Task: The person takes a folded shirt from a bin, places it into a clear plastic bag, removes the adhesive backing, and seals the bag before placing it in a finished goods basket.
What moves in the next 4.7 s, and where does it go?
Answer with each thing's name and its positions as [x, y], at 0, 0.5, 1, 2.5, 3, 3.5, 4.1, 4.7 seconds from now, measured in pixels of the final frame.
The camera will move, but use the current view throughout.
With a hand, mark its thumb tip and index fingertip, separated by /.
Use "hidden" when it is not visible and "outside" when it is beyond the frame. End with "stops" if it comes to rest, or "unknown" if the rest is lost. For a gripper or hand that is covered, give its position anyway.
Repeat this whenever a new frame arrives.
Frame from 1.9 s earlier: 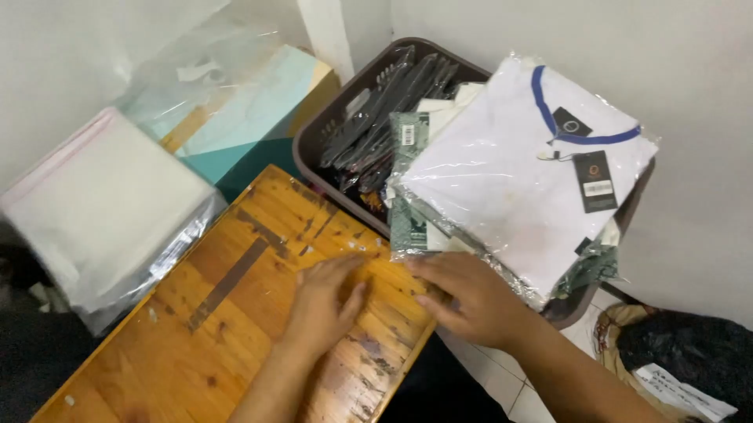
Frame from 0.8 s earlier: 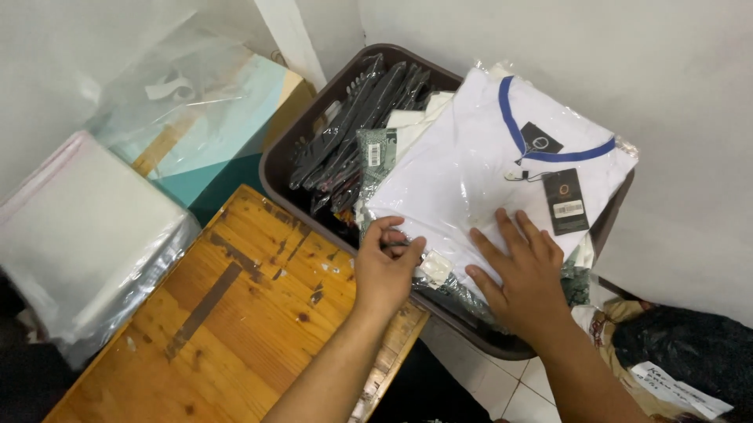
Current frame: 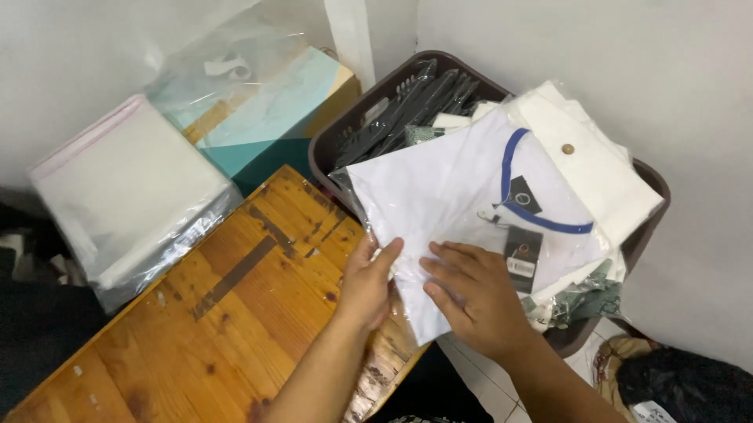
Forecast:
white shirt with blue collar: [473, 223] [339, 290] [240, 369] [223, 368] [223, 365] [222, 368] [189, 387] [184, 378]
clear plastic bag with white sticker: [471, 226] [336, 292] [239, 371] [223, 368] [223, 365] [222, 368] [189, 387] [184, 378]
left hand: [399, 239]/[398, 222] [279, 314]/[287, 297] [167, 414]/[182, 394] outside outside unknown
right hand: [428, 285]/[422, 265] [410, 275]/[437, 240] [313, 301]/[330, 269] [263, 295]/[270, 273] [266, 295]/[273, 271] [266, 299]/[273, 273] [272, 329]/[267, 279] [290, 285]/[288, 279]

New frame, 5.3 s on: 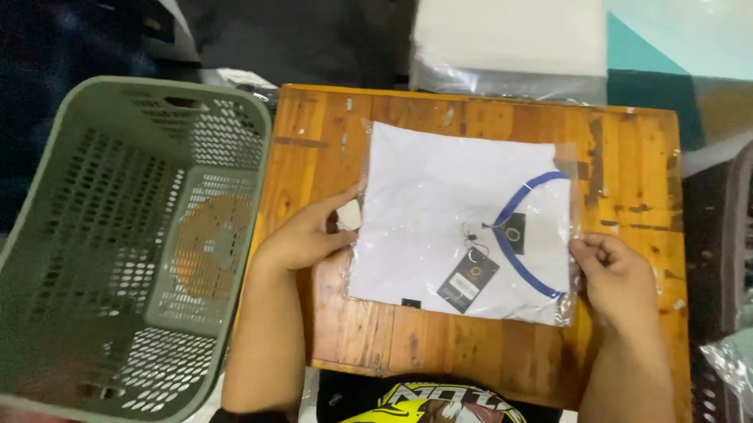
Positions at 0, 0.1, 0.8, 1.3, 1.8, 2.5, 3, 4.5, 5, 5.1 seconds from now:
white shirt with blue collar: [465, 223] [474, 223] [461, 221] [446, 217] [438, 205] [476, 217] [510, 229] [445, 223] [447, 230] [448, 230]
clear plastic bag with white sticker: [467, 223] [474, 223] [471, 222] [461, 219] [466, 212] [495, 220] [522, 231] [480, 232] stops
left hand: [356, 238]/[363, 184] [356, 245]/[370, 185] [476, 283]/[495, 238] [541, 230]/[513, 239] [509, 161]/[491, 193] [467, 151]/[449, 122] [450, 189]/[430, 181] [366, 203]/[368, 206] [366, 219]/[368, 221] [366, 218]/[369, 222]
right hand: [576, 244]/[573, 243] [587, 238]/[582, 239] [562, 276]/[576, 223] [557, 271]/[559, 242] [522, 287]/[535, 259] [556, 252]/[555, 249] [585, 231]/[576, 227] [618, 252]/[590, 245] [612, 251]/[607, 220] [615, 241]/[596, 240]

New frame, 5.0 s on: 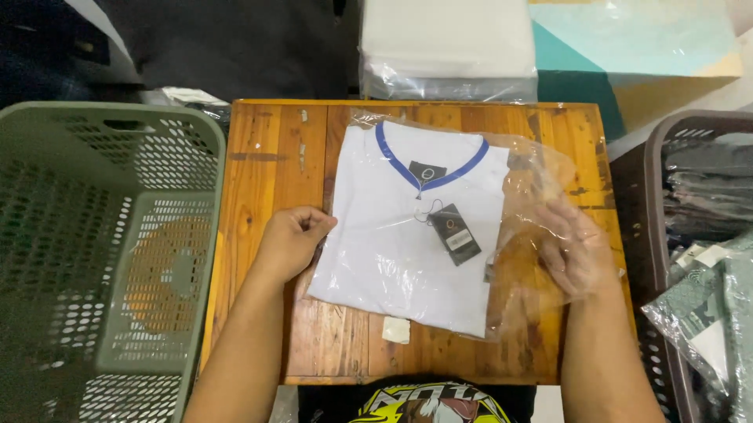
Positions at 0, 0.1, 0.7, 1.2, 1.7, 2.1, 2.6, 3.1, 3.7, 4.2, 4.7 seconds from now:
white shirt with blue collar: [412, 229] [413, 229] [414, 228] [422, 222] [498, 224] stops
clear plastic bag with white sticker: [441, 229] [439, 229] [441, 228] [439, 223] [372, 211] [362, 233] [303, 266] outside outside [230, 407] hidden
left hand: [331, 225]/[334, 227] [331, 225]/[335, 228] [333, 222]/[331, 225] [327, 220]/[324, 224] [258, 202]/[255, 220] [316, 247]/[322, 228] [323, 349]/[257, 271] outside outside [221, 396]/[202, 382] [217, 391]/[201, 380]
right hand: [560, 232]/[553, 204] [560, 221]/[545, 222] [499, 234]/[504, 231] [490, 215]/[507, 212] [574, 207]/[583, 215] [413, 277]/[424, 195] [346, 301]/[323, 261] outside outside outside/[245, 405] outside/[182, 405]

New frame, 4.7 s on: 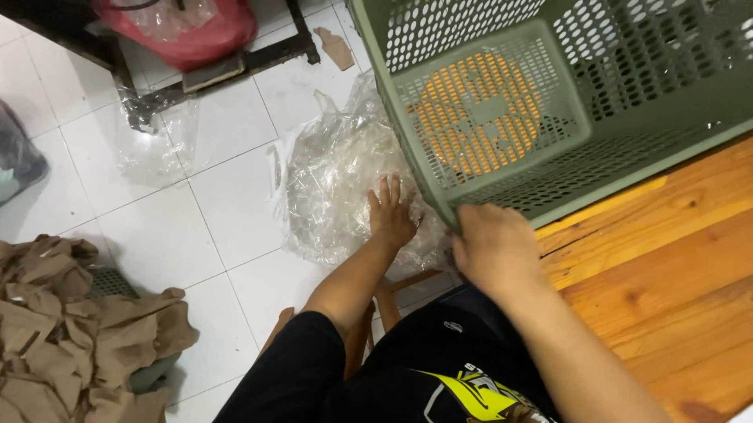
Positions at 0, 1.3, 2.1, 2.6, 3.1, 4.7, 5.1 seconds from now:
left hand: [418, 217]/[410, 192] [342, 149]/[360, 151] [566, 278]/[558, 227] outside outside outside unknown
right hand: [449, 239]/[465, 225] [420, 242]/[415, 235] [551, 284]/[581, 238] unknown

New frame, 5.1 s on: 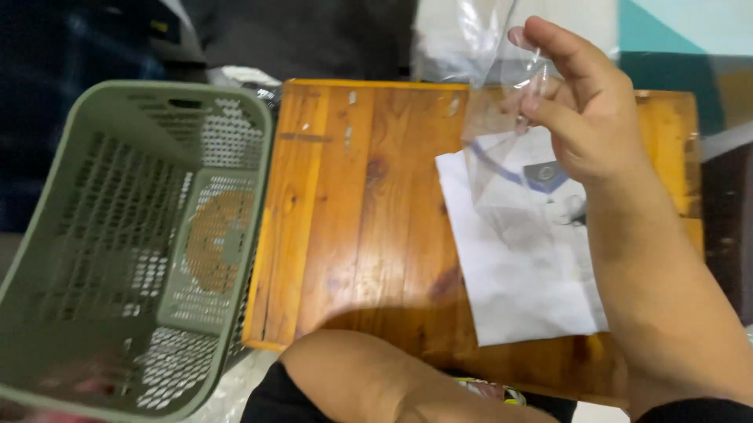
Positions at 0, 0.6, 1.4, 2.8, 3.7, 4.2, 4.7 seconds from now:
plain clear plastic bag: [506, 118] [432, 137] [426, 156] [406, 166] [380, 168] [434, 101] [418, 120]
right hand: [526, 104]/[536, 28] [611, 150]/[622, 162] [608, 197]/[657, 175] [544, 202]/[567, 175] [412, 209]/[409, 219] [473, 200]/[447, 191] [597, 161]/[649, 143]

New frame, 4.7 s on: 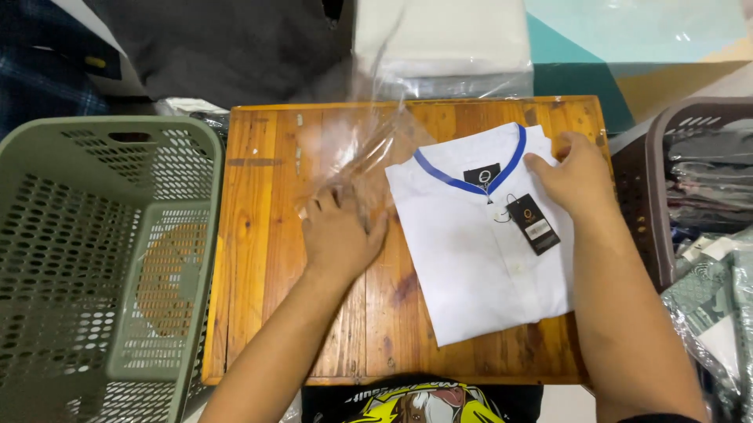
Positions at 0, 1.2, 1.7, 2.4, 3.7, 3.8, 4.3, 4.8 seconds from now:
white shirt with blue collar: [488, 235] [471, 242] [477, 253] [457, 256] [462, 271] [461, 272] [516, 293] [521, 294]
plain clear plastic bag: [359, 135] [354, 112] [381, 118] [365, 123] [388, 117] [389, 117] [406, 131] [412, 129]
left hand: [385, 216]/[350, 188] [356, 224]/[376, 187] [397, 220]/[389, 188] [367, 216]/[355, 195] [387, 208]/[377, 175] [382, 199]/[374, 163] [398, 210]/[411, 205] [424, 216]/[439, 194]
right hand: [524, 158]/[565, 139] [476, 189]/[475, 170] [403, 252]/[449, 199] [425, 219]/[450, 191] [398, 261]/[421, 224] [408, 255]/[423, 227] [489, 272]/[495, 247] [483, 265]/[491, 241]

